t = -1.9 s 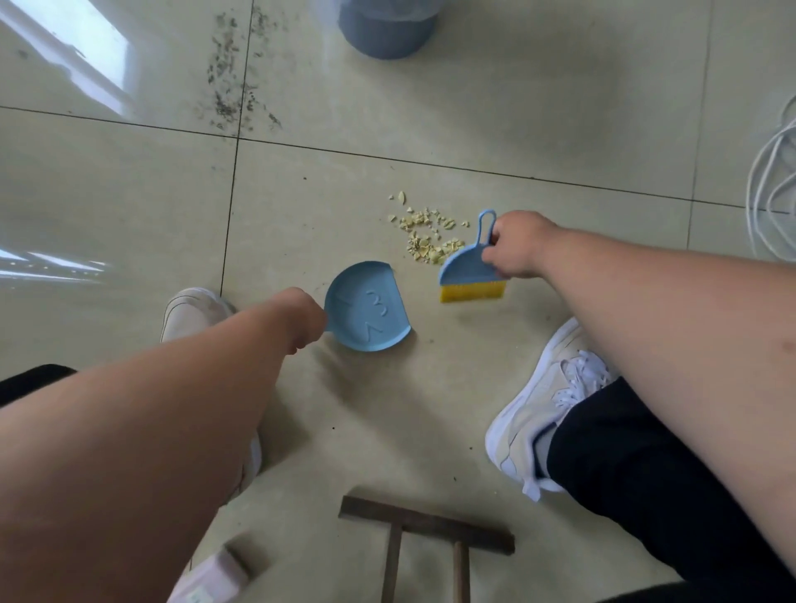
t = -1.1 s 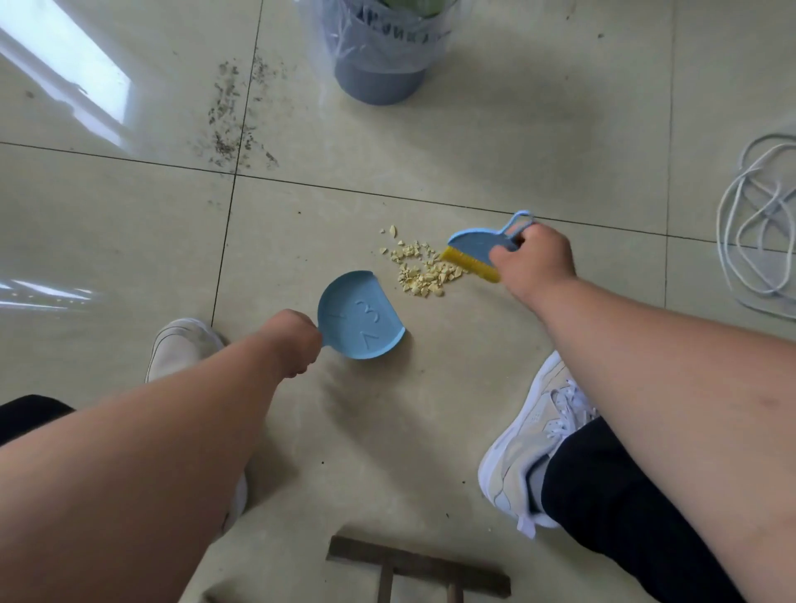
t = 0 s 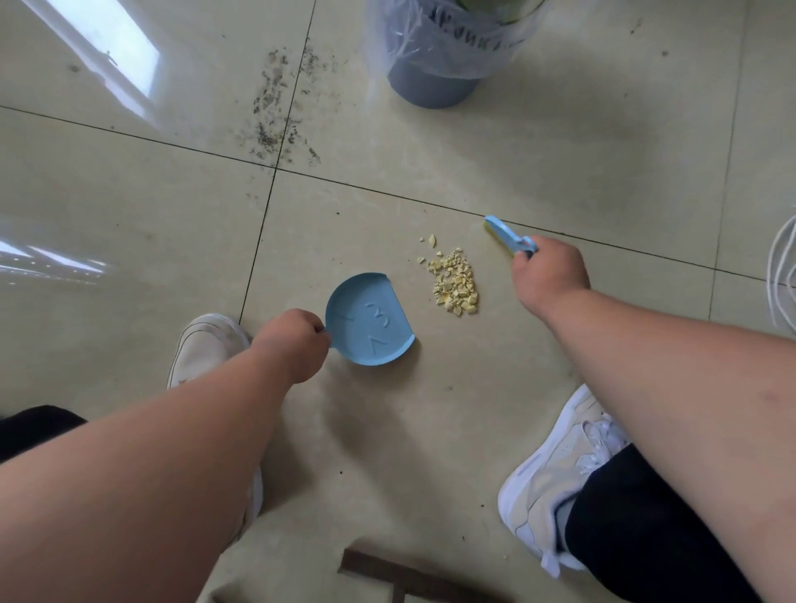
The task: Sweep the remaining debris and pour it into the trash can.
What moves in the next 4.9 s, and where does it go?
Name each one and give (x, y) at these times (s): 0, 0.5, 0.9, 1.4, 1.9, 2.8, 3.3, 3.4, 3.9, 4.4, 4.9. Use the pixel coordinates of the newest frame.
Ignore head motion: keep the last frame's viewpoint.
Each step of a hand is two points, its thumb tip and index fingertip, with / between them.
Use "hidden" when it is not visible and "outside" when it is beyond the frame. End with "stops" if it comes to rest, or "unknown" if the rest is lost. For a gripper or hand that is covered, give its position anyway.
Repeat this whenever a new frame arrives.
small blue dustpan: (368, 320) (367, 315) (363, 308) (371, 298) (388, 314) (387, 331) (380, 331) (378, 329) (370, 330) (354, 330) (349, 335)
blue hand brush with yellow bristles: (507, 236) (430, 275) (491, 253) (401, 313) (487, 295) (463, 327) (384, 327) (420, 301) (388, 327) (464, 286) (365, 333)
pile of pale yellow debris: (454, 282) (444, 297) (455, 292) (464, 293) (443, 311) (411, 346) (377, 355) (376, 352) (368, 352) (348, 350) (344, 356)
left hand: (320, 337)/(316, 352) (319, 332)/(312, 348) (315, 317)/(310, 335) (330, 311)/(326, 328) (334, 319)/(326, 337) (339, 329)/(336, 343) (344, 335)/(340, 344) (332, 330)/(331, 343) (328, 335)/(321, 354) (310, 327)/(308, 340) (310, 341)/(307, 354)
right hand: (527, 255)/(530, 268) (464, 292)/(454, 295) (510, 266)/(504, 275) (435, 326)/(415, 314) (505, 318)/(500, 309) (475, 351)/(475, 340) (403, 354)/(398, 332) (435, 325)/(429, 309) (398, 357)/(397, 339) (478, 313)/(471, 313) (376, 358)/(378, 363)

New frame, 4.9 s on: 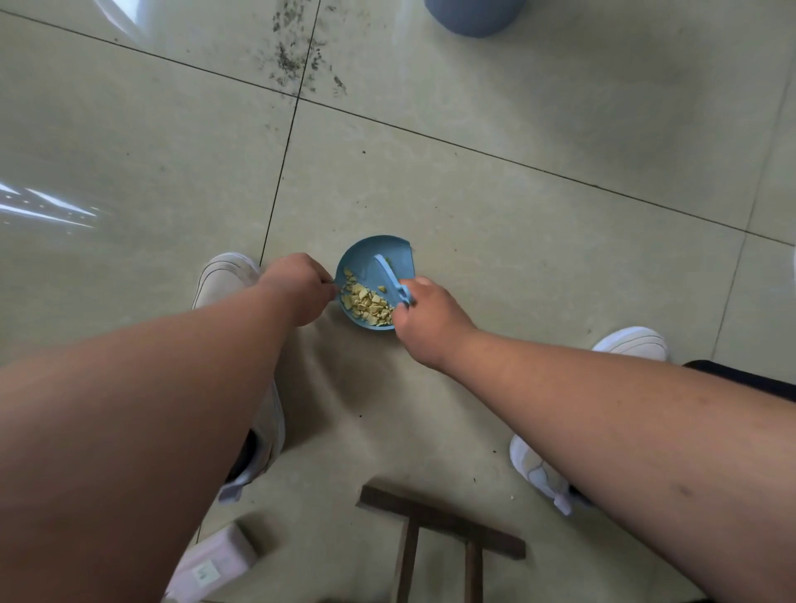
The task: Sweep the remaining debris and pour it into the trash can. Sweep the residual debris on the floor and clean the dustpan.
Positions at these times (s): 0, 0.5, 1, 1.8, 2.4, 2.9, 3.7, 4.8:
small blue dustpan: (373, 282) (400, 238) (583, 39) outside outside outside outside outside
blue hand brush with yellow bristles: (393, 279) (457, 226) outside outside outside outside outside outside
pile of pale yellow debris: (367, 303) (400, 265) (544, 111) outside outside outside outside outside
left hand: (334, 286)/(330, 300) (351, 251)/(341, 274) (456, 39)/(416, 105) outside outside outside outside outside
right hand: (404, 305)/(405, 310) (482, 234)/(470, 241) outside/(778, 5) outside outside outside outside outside

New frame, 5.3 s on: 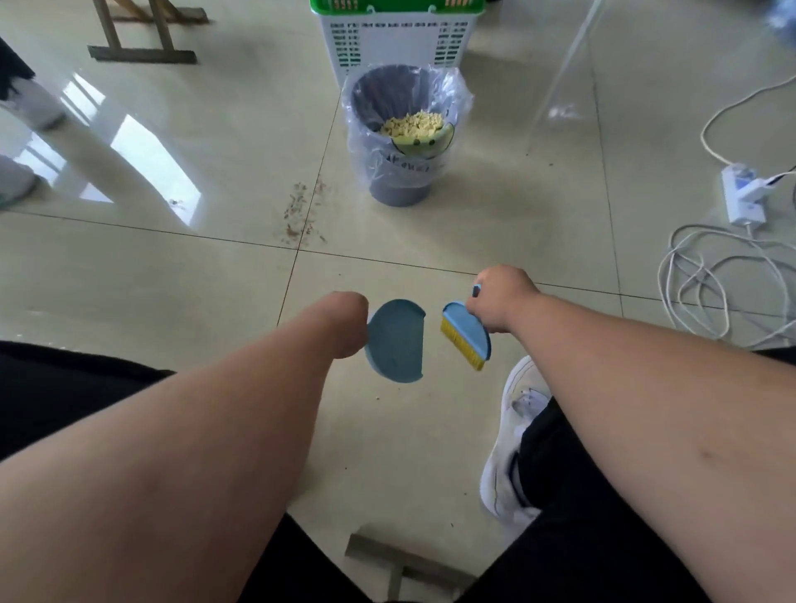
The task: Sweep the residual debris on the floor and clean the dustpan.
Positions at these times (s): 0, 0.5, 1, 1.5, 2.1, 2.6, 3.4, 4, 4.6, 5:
small blue dustpan: (396, 341) (380, 377) (369, 363) (366, 352) (356, 341) (348, 344) (355, 342) (352, 307) (362, 299) (359, 302)
blue hand brush with yellow bristles: (466, 333) (423, 370) (423, 350) (431, 294) (439, 309) (427, 354) (415, 306) (500, 242) (376, 276) (486, 223)
left hand: (353, 323)/(354, 325) (330, 381)/(334, 373) (326, 379)/(327, 388) (324, 374)/(326, 380) (323, 356)/(322, 358) (315, 354)/(315, 350) (320, 354)/(322, 354) (323, 326)/(324, 336) (333, 321)/(339, 327) (331, 323)/(337, 322)
right hand: (478, 299)/(484, 305) (450, 368)/(456, 368) (432, 346)/(445, 337) (439, 297)/(454, 301) (444, 308)/(460, 311) (439, 350)/(450, 340) (426, 311)/(431, 321) (511, 254)/(511, 256) (384, 280)/(392, 292) (491, 230)/(491, 237)

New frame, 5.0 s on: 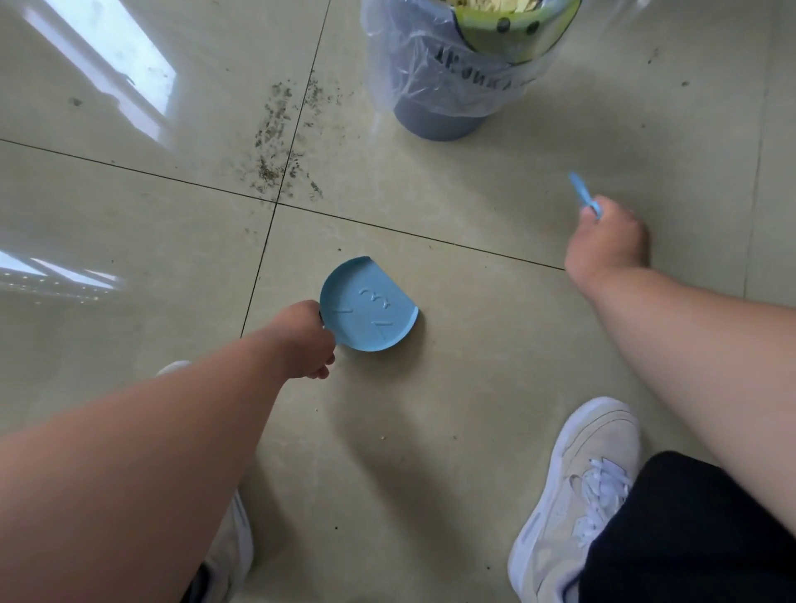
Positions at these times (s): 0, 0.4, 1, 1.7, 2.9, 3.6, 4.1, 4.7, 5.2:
small blue dustpan: (367, 306) (371, 307) (453, 225) outside outside outside hidden hidden outside
blue hand brush with yellow bristles: (583, 194) (439, 267) (557, 162) outside outside hidden hidden hidden outside
left hand: (322, 336)/(332, 336) (327, 337)/(334, 334) (351, 258)/(359, 276) outside outside unknown
right hand: (592, 210)/(586, 218) (445, 279)/(446, 275) (605, 125)/(592, 145) outside outside unknown

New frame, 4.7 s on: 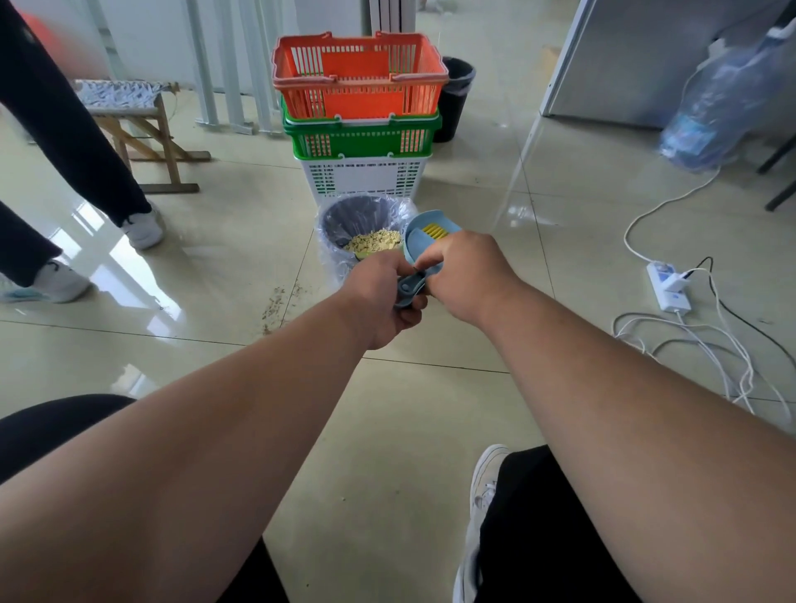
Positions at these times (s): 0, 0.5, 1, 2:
small blue dustpan: (429, 242) (421, 249) (421, 320) (405, 376)
blue hand brush with yellow bristles: (429, 245) (421, 255) (421, 325) (402, 379)
left hand: (408, 283)/(425, 274) (401, 299)/(395, 271) (399, 331)/(397, 343) (382, 386)/(382, 398)
right hand: (440, 272)/(416, 263) (448, 266)/(453, 254) (441, 333)/(441, 309) (401, 378)/(416, 363)

